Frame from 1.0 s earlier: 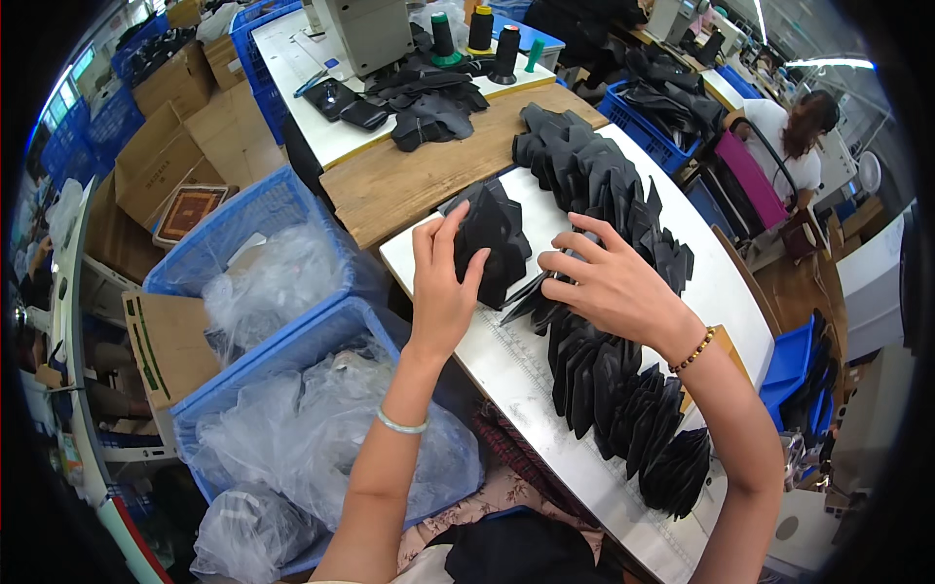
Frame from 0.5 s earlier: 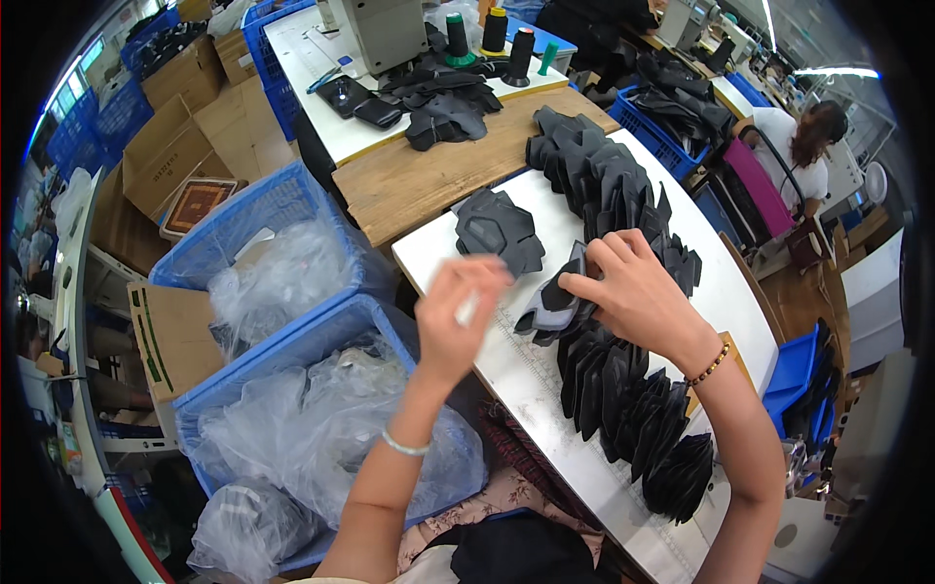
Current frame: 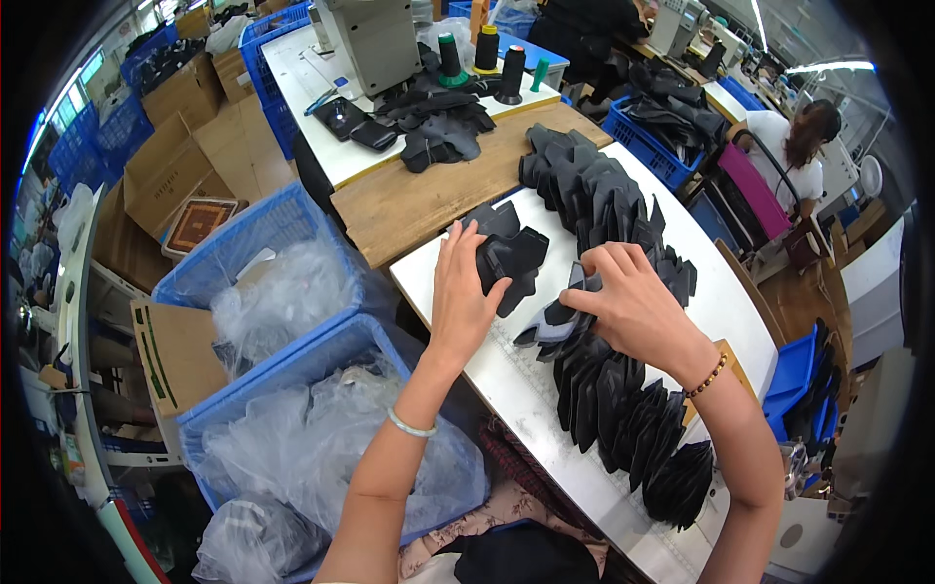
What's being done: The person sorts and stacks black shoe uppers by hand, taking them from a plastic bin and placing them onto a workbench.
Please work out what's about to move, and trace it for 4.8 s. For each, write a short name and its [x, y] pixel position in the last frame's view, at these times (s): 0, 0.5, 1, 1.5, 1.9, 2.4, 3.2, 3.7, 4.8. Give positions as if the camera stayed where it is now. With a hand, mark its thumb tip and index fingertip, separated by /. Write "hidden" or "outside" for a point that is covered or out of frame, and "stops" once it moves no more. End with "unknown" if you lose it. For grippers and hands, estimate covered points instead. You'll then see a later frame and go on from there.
small bunch of black shoe uppers: [562, 320] [559, 310] [544, 311] [520, 283] [519, 245] [551, 263] [551, 263] [551, 263] hidden
large bunch of black shoe uppers: [617, 407] [617, 407] [617, 407] [617, 407] [617, 407] [619, 392] [595, 344] [607, 356] [607, 356]
compact stack of black shoe uppers: [679, 483] [679, 483] [679, 483] [679, 483] [679, 483] [679, 483] [679, 483] [670, 467] [654, 420]
left hand: [504, 280]/[479, 235] [527, 325]/[539, 294] [493, 274]/[460, 256] [533, 335]/[499, 276] [495, 252]/[473, 243] [609, 350]/[570, 309] [548, 276]/[532, 245] [668, 452]/[653, 428] [606, 455]/[647, 453]
right hand: [600, 316]/[575, 299] [602, 313]/[570, 297] [600, 317]/[578, 301] [556, 278]/[527, 257] [694, 364]/[711, 311] [594, 444]/[662, 398] [546, 394]/[595, 347] [619, 492]/[668, 471] outside

